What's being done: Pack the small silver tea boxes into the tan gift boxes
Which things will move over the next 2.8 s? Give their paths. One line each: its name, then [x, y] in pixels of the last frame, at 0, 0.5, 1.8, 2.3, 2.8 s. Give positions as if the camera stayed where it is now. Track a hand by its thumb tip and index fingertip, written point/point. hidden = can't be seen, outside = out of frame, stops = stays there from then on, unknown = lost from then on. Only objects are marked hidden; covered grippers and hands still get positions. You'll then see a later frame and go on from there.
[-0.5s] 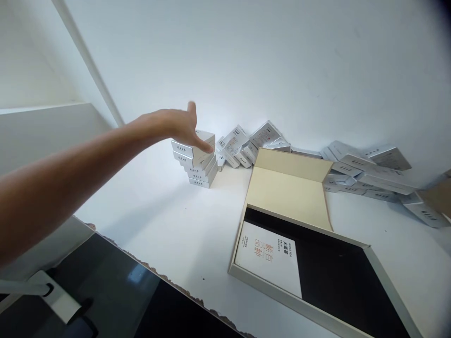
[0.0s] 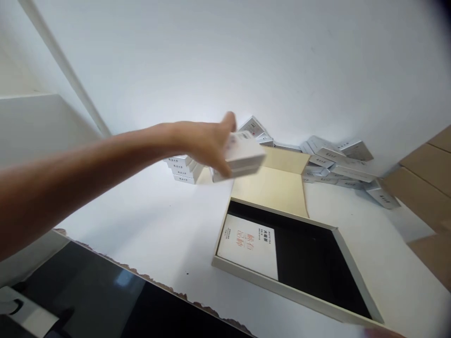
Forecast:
small silver tea boxes: [241, 154] [344, 240] hidden [327, 275] [327, 275]
left hand: [227, 179]/[231, 130] [333, 285]/[327, 222] unknown

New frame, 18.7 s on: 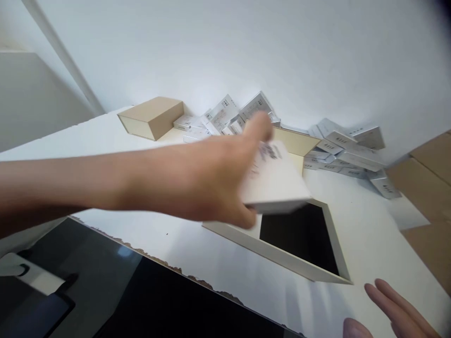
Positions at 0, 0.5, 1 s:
small silver tea boxes: [273, 178] [324, 219] [315, 248]
left hand: [251, 212]/[261, 145] [309, 251]/[317, 188] [296, 282]/[304, 215]

